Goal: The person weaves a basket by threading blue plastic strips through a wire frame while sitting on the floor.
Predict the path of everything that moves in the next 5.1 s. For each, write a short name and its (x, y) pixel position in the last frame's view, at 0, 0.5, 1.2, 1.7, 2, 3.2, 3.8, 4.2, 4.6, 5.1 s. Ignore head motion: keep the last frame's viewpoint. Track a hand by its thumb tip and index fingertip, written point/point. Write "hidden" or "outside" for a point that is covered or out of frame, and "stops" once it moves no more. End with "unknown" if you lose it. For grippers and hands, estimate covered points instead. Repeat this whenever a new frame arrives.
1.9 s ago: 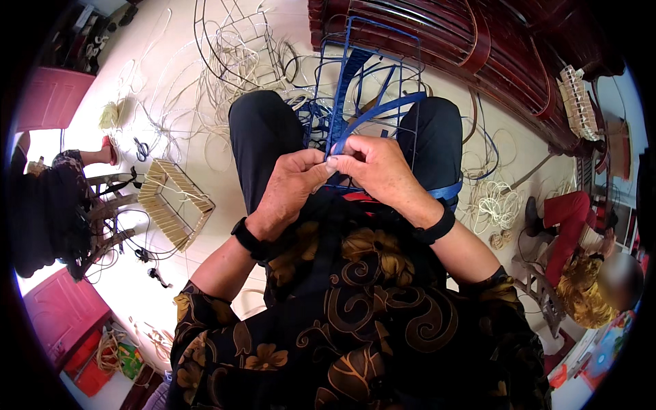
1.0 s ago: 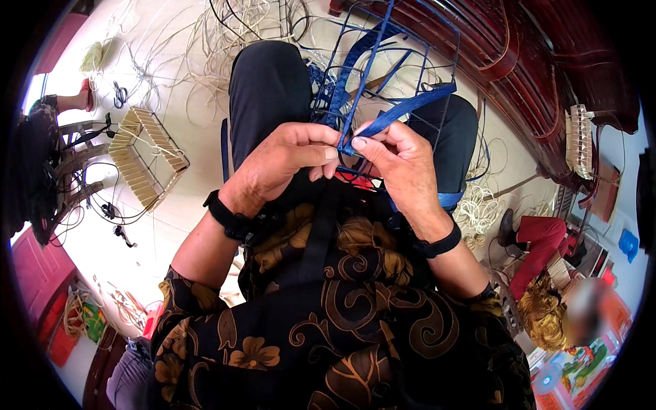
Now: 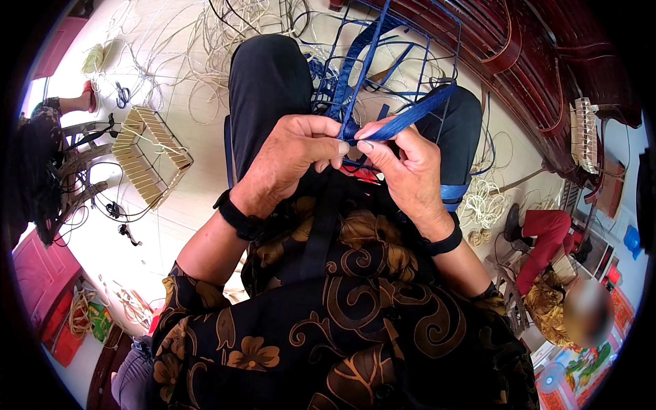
wide blue plastic strip: (408, 118) (400, 105) (399, 109) (411, 129) (409, 122) (403, 111) (391, 96) (394, 100) (396, 104) (406, 117)
left hand: (345, 148)/(348, 148) (350, 147)/(354, 147) (337, 140)/(342, 145) (336, 137)/(346, 140) (333, 144)/(341, 147) (337, 146)/(348, 142) (339, 146)/(349, 142) (342, 147)/(348, 144) (343, 146)/(348, 144) (339, 146)/(351, 134)
right hand: (364, 146)/(364, 133) (354, 144)/(355, 126) (361, 131)/(360, 124) (361, 157)/(364, 142) (358, 152)/(361, 136) (362, 142)/(366, 130) (355, 138)/(367, 138) (356, 137)/(369, 139) (357, 139)/(364, 134) (369, 147)/(373, 138)

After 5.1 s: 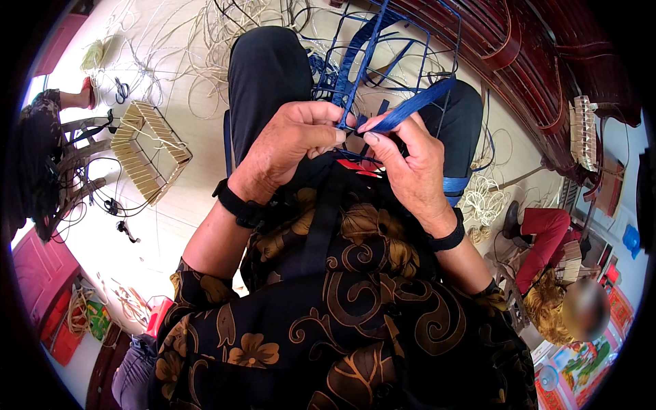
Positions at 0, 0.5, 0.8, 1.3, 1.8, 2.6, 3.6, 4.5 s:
wide blue plastic strip: (408, 108) (403, 97) (401, 90) (400, 83) (411, 94) (400, 80) (402, 87) (401, 80)
left hand: (340, 136)/(353, 124) (340, 138)/(354, 125) (341, 134)/(345, 115) (347, 134)/(334, 117) (339, 134)/(339, 125) (337, 142)/(344, 122) (350, 130)/(348, 133) (350, 125)/(346, 128)
right hand: (371, 137)/(374, 128) (380, 114)/(378, 114) (381, 108)/(380, 114) (362, 105)/(375, 117) (357, 114)/(357, 110) (353, 103)/(358, 111) (356, 100)/(360, 112) (358, 96)/(355, 104)

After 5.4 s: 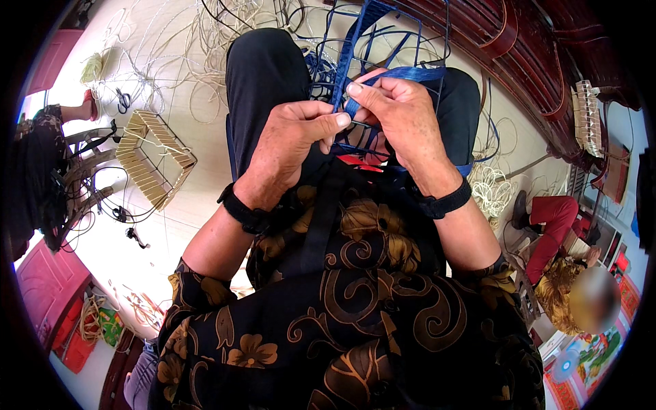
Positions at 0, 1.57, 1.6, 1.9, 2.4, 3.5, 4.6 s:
wide blue plastic strip: (394, 73) (394, 87) (394, 87) (393, 78) (392, 63) (395, 79) (396, 87)
right hand: (351, 87)/(353, 100) (353, 101)/(350, 94) (352, 101)/(350, 93) (353, 99)/(356, 100) (355, 81)/(356, 98) (356, 88)/(356, 90) (353, 101)/(351, 96)

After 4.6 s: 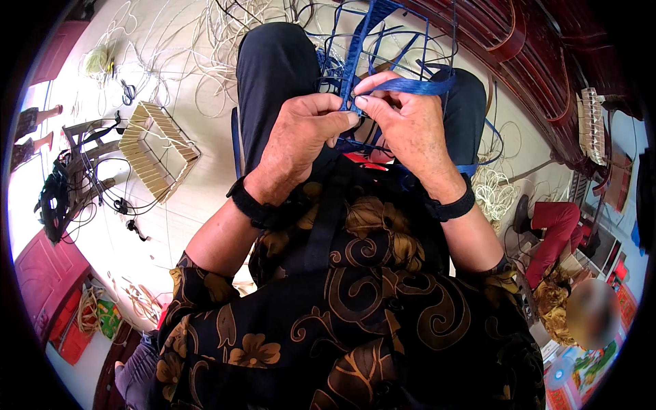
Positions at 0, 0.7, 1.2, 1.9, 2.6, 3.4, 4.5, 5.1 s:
wide blue plastic strip: (406, 86) (402, 128) (400, 53) (397, 45) (402, 50) (402, 49) (400, 53) (405, 52)
left hand: (354, 117)/(353, 123) (350, 116)/(353, 122) (351, 116)/(341, 101) (346, 119)/(349, 100) (348, 109)/(344, 94) (347, 115)/(349, 108) (346, 112)/(344, 110) (343, 111)/(341, 109)
right hand: (363, 99)/(361, 94) (364, 115)/(366, 106) (365, 83)/(378, 99) (353, 83)/(358, 96) (351, 91)/(359, 104) (351, 90)/(358, 103) (346, 91)/(347, 97) (356, 78)/(357, 85)

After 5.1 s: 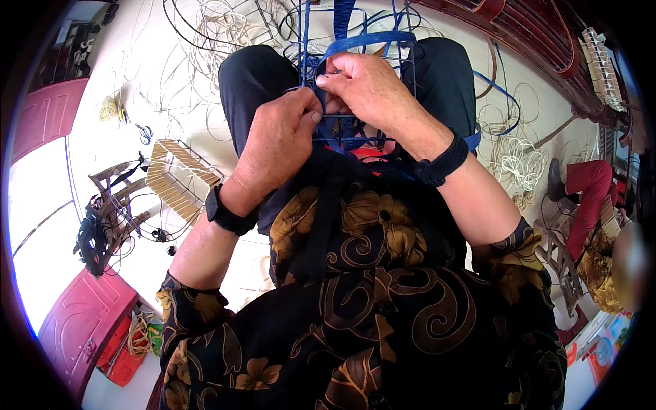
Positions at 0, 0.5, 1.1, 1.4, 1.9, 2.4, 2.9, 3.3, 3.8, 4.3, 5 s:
blue wire basket frame: (357, 59) (353, 62) (352, 60) (350, 59) (350, 57) (353, 57) (347, 55) (344, 55) (339, 56) stops
wide blue plastic strip: (361, 40) (358, 34) (365, 41) (352, 37) (355, 41) (366, 45) (360, 52) (356, 52) (357, 53) (371, 57) (376, 57)
left hand: (314, 116)/(312, 115) (312, 119)/(312, 114) (313, 120)/(313, 114) (302, 121)/(301, 112) (312, 134)/(334, 131) (311, 127)/(334, 123) (322, 137)/(340, 124) (325, 138)/(342, 127) (313, 128)/(307, 108) (314, 124)/(330, 100) (329, 127)/(338, 121)
right hand: (321, 80)/(326, 86) (323, 73)/(327, 81) (329, 90)/(345, 101) (317, 102)/(326, 110) (315, 107)/(325, 117) (330, 99)/(341, 103) (329, 117)/(325, 105) (329, 117)/(331, 109) (326, 109)/(333, 106) (326, 101)/(333, 100) (325, 97)/(331, 97)

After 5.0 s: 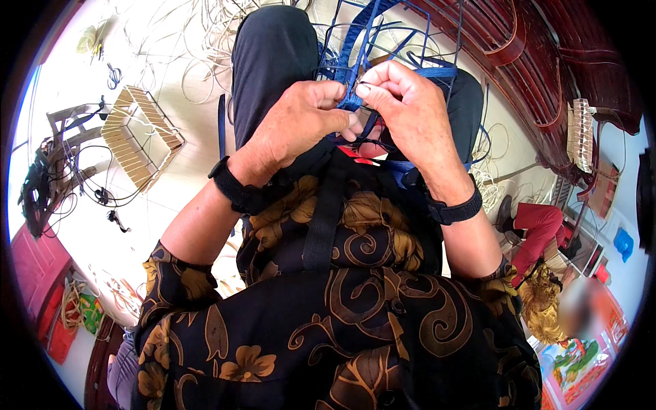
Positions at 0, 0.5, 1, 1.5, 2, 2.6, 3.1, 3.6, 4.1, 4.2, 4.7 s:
wide blue plastic strip: (426, 72) (430, 75) (418, 74) (406, 72) (403, 67) (401, 56) (403, 55) (405, 53) (410, 55) stops
left hand: (352, 120)/(360, 116) (353, 114)/(356, 117) (354, 117)/(339, 118) (348, 119)/(346, 110) (347, 119)/(360, 110) (348, 109)/(365, 92) (348, 106)/(362, 93) (343, 107)/(363, 80) stops
right hand: (363, 89)/(366, 90) (361, 92)/(364, 91) (360, 99)/(361, 106) (361, 106)/(355, 102) (359, 104)/(356, 102) (359, 102)/(353, 100) (356, 104)/(374, 85) (356, 102)/(381, 76) (359, 90)/(348, 84) (359, 82)/(347, 81) (365, 66)/(365, 70)

